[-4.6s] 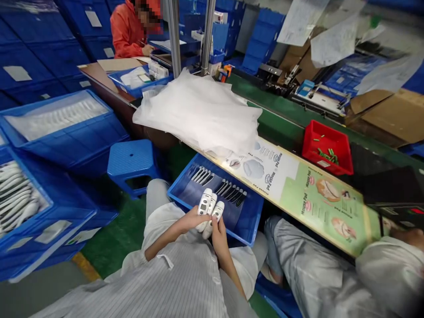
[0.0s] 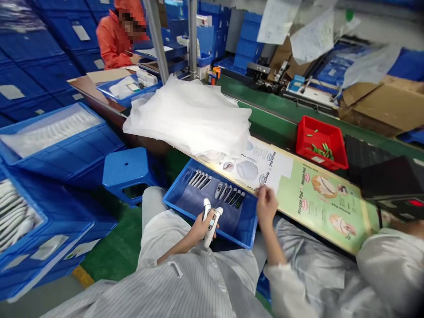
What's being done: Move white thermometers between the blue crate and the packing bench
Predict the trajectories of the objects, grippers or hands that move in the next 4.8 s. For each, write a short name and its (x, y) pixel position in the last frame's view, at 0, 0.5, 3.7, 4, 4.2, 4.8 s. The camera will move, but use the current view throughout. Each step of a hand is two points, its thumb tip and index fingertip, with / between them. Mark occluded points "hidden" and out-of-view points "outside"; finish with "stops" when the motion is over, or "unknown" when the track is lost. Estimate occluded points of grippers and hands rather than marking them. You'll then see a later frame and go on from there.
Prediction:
bunch of white thermometers: (211, 222) (221, 216) hidden hidden hidden hidden
bunch of white thermometers: hidden hidden hidden (240, 205) (225, 220) (210, 234)
right hand: (262, 187)/(258, 185) (222, 223)/(221, 215) (270, 161)/(281, 157) (278, 164)/(282, 160) (262, 182)/(254, 177) (215, 223)/(212, 222)

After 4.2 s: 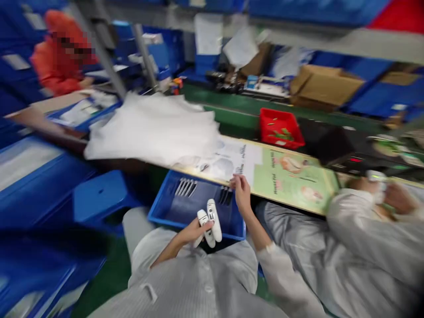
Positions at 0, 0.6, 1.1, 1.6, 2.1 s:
bunch of white thermometers: (210, 224) (198, 243) (200, 243) (223, 196) (235, 164)
left hand: (214, 226)/(209, 227) (201, 242)/(202, 247) (181, 237)/(190, 239) (210, 183)/(211, 179) (232, 154)/(231, 155)
right hand: (234, 178)/(228, 175) (200, 230)/(199, 231) (199, 238)/(201, 234) (229, 189)/(231, 186) (242, 158)/(249, 158)

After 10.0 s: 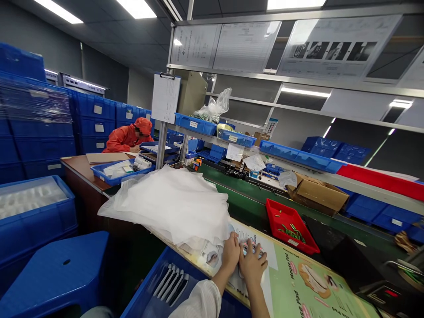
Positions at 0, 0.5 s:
bunch of white thermometers: (243, 254) (298, 275)
right hand: (245, 245)/(258, 241) (287, 276)/(287, 264)

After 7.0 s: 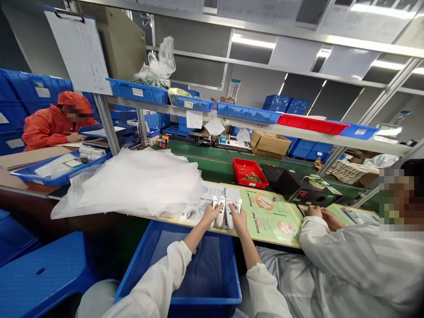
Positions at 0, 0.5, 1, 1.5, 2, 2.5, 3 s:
bunch of white thermometers: (225, 211) (223, 209) (224, 207) (222, 206) (233, 203) (287, 214) (278, 208)
left hand: (225, 204)/(221, 209) (222, 201)/(219, 205) (216, 200)/(216, 203) (215, 199)/(217, 204) (205, 200)/(208, 199) (214, 209)/(216, 209) (195, 260)/(194, 256)
right hand: (230, 204)/(230, 208) (230, 201)/(234, 202) (233, 202)/(234, 201) (216, 204)/(224, 199) (228, 208)/(231, 198) (265, 210)/(276, 202) (239, 207)/(247, 202)

